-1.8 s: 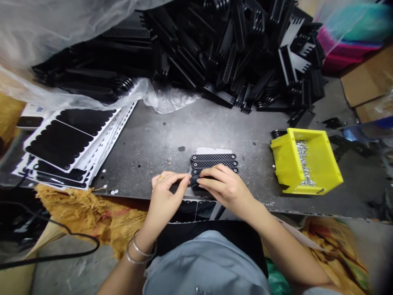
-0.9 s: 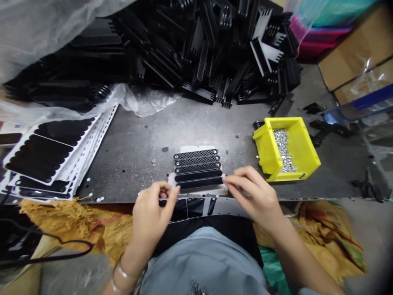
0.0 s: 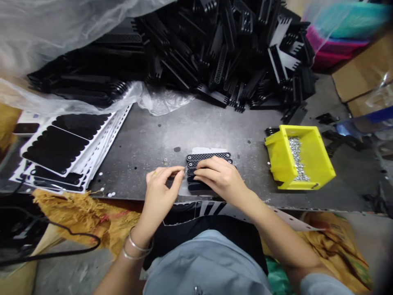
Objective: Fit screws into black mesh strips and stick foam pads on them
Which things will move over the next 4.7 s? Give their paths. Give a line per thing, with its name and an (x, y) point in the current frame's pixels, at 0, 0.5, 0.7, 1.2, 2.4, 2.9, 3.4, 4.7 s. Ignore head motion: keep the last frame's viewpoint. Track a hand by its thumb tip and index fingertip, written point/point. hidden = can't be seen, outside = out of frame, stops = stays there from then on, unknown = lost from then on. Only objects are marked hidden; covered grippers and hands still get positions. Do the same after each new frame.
white backing sheet with foam pads: (215, 211) (215, 211) (215, 211) (210, 213) (226, 214) stops
black foam pad: (200, 173) (204, 171) stops
black foam pad: hidden hidden hidden (215, 210) (202, 166) (194, 162) (207, 161) hidden
left hand: (181, 174)/(185, 173) (186, 169)/(187, 174) (187, 169)/(186, 174) (192, 202)/(191, 206) (181, 163)/(184, 165) (185, 163)/(187, 166) (187, 163)/(186, 169) (181, 178)/(187, 169)
right hand: (198, 177)/(193, 174) (208, 176)/(204, 169) (227, 169)/(223, 169) (219, 209)/(213, 200) (199, 167)/(189, 161) (196, 168)/(193, 168) (226, 162)/(223, 161) (191, 186)/(187, 174)

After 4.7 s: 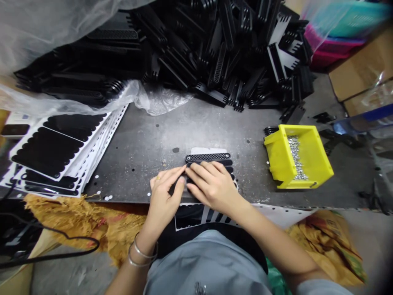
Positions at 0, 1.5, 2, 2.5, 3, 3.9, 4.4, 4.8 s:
bunch of five black mesh strips: (210, 166) (210, 166) (210, 166) (212, 172) stops
white backing sheet with foam pads: (226, 218) (226, 218) (226, 218) (226, 218) (226, 218) (216, 232) (213, 227) (211, 215)
black foam pad: hidden (202, 164) (202, 164) (216, 163) hidden hidden hidden hidden
black foam pad: hidden (193, 159) (206, 157) (211, 156) hidden hidden hidden hidden
black foam pad: hidden hidden hidden hidden hidden (221, 231) (223, 221) (206, 202)
left hand: (181, 180)/(187, 170) (183, 157)/(187, 157) (185, 157)/(186, 161) (209, 178)/(197, 145) (226, 217)/(206, 158) (209, 210)/(213, 216) (208, 211)/(213, 217) (194, 203)/(193, 203)
right hand: (191, 189)/(187, 176) (195, 162)/(191, 162) (226, 156)/(222, 155) (248, 156)/(245, 145) (204, 199)/(210, 148) (226, 234)/(223, 220) (230, 233)/(226, 225) (226, 203)/(215, 188)

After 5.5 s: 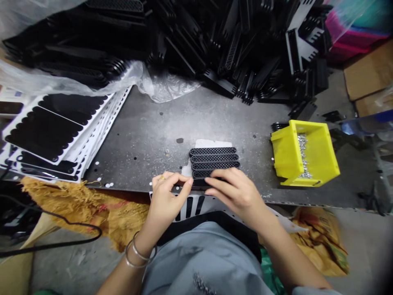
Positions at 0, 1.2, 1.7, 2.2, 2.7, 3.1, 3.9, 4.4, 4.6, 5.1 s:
white backing sheet with foam pads: (210, 206) (208, 217) (216, 211) (218, 207) (218, 207) (218, 207) (218, 210) (211, 205) (221, 202) (221, 202)
black foam pad: (204, 183) (213, 181) stops
black foam pad: hidden (209, 218) (258, 249) (242, 175) (203, 173) (212, 173) stops
black foam pad: (213, 250) (213, 250) (213, 250) (213, 250) (213, 250) (213, 250) (217, 224) (240, 225) (246, 176) (203, 164)
left hand: (191, 180)/(190, 186) (199, 193)/(202, 202) (198, 197)/(208, 195) (227, 190)/(238, 186) (188, 171)/(191, 174) (194, 170)/(191, 177) (193, 207)/(191, 212) (192, 194)/(195, 198) (196, 189)/(195, 192) (190, 162)/(192, 167)
right hand: (212, 191)/(206, 182) (213, 220)/(207, 213) (288, 245)/(275, 237) (250, 184)/(250, 176) (209, 179)/(202, 176) (231, 175)/(225, 170) (219, 220)/(212, 207) (233, 234)/(229, 233) (237, 184)/(232, 170) (205, 169)/(198, 166)

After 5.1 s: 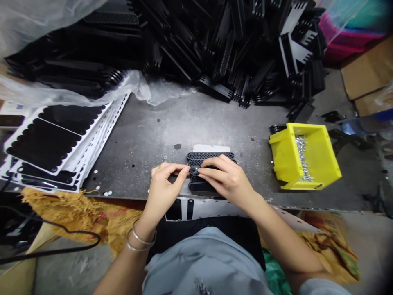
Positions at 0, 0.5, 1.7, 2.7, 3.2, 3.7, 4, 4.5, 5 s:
black foam pad: (200, 171) (211, 170) (212, 169) (224, 169) (221, 171) stops
left hand: (188, 169)/(190, 173) (191, 168)/(188, 174) (187, 172)/(185, 175) (214, 190)/(220, 171) (200, 189)/(205, 178) (207, 191)/(207, 179) (209, 189)/(208, 180) (207, 190)/(208, 180) (186, 197)/(181, 191)
right hand: (202, 175)/(196, 172) (235, 170)/(231, 170) (241, 175)/(233, 168) (246, 170)/(240, 170) (248, 174)/(244, 172) (249, 172)/(241, 168) (245, 167)/(237, 165) (245, 167)/(237, 164) (228, 216)/(225, 213)

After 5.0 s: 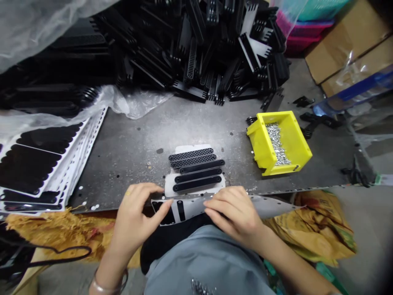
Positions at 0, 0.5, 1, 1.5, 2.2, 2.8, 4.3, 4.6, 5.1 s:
white backing sheet with foam pads: (209, 205) (219, 205) (211, 204) (211, 204) (211, 204) (223, 206) (205, 210) stops
black foam pad: (181, 211) (192, 225) (187, 164) (180, 167) (192, 163) (194, 162) (194, 162) (194, 162) (197, 162)
black foam pad: hidden (170, 213) (170, 213) (170, 213) (170, 213) (177, 232) (192, 156) (191, 156) (197, 155)
left hand: (172, 199)/(167, 194) (174, 204)/(179, 209) (167, 163)/(171, 166) (170, 164)/(173, 168) (174, 162)/(174, 169) (154, 205)/(159, 206) (170, 156)/(171, 160) (171, 156)/(171, 159) (207, 193)/(196, 148)
right hand: (211, 210)/(206, 207) (201, 237)/(199, 229) (187, 167)/(178, 161) (176, 170)/(175, 171) (209, 159)/(202, 157) (181, 253)/(179, 247) (207, 147)/(205, 149) (208, 148)/(205, 151) (205, 169)/(196, 150)

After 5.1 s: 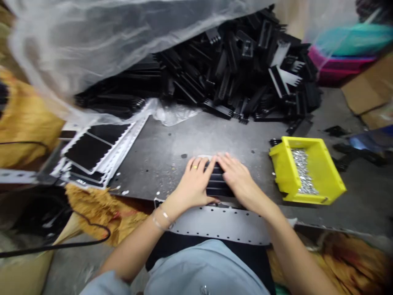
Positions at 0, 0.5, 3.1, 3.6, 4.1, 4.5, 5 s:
bunch of five black mesh strips: (216, 179) (214, 191) hidden hidden hidden hidden hidden
black foam pad: (219, 193) (217, 208) hidden hidden hidden hidden hidden
black foam pad: (219, 185) (217, 200) hidden hidden hidden hidden hidden
black foam pad: (217, 178) (217, 191) hidden hidden hidden hidden hidden
black foam pad: (217, 171) (215, 181) hidden hidden hidden hidden hidden
black mesh strip: hidden hidden hidden (224, 176) (212, 179) (198, 179) (181, 174)
black mesh strip: hidden hidden hidden (187, 176) (195, 184) (193, 187) (171, 176)
black mesh strip: hidden hidden hidden (208, 177) (231, 187) (230, 185) (229, 182)
black mesh strip: hidden hidden (202, 120) (211, 149) stops
left hand: (221, 203)/(218, 158) (208, 199)/(212, 173) unknown
right hand: (224, 178)/(217, 159) (233, 177)/(225, 172) (220, 138)/(206, 129) (233, 195)/(224, 188) (228, 185)/(222, 176) (213, 186)/(209, 177) (245, 193)/(241, 177)

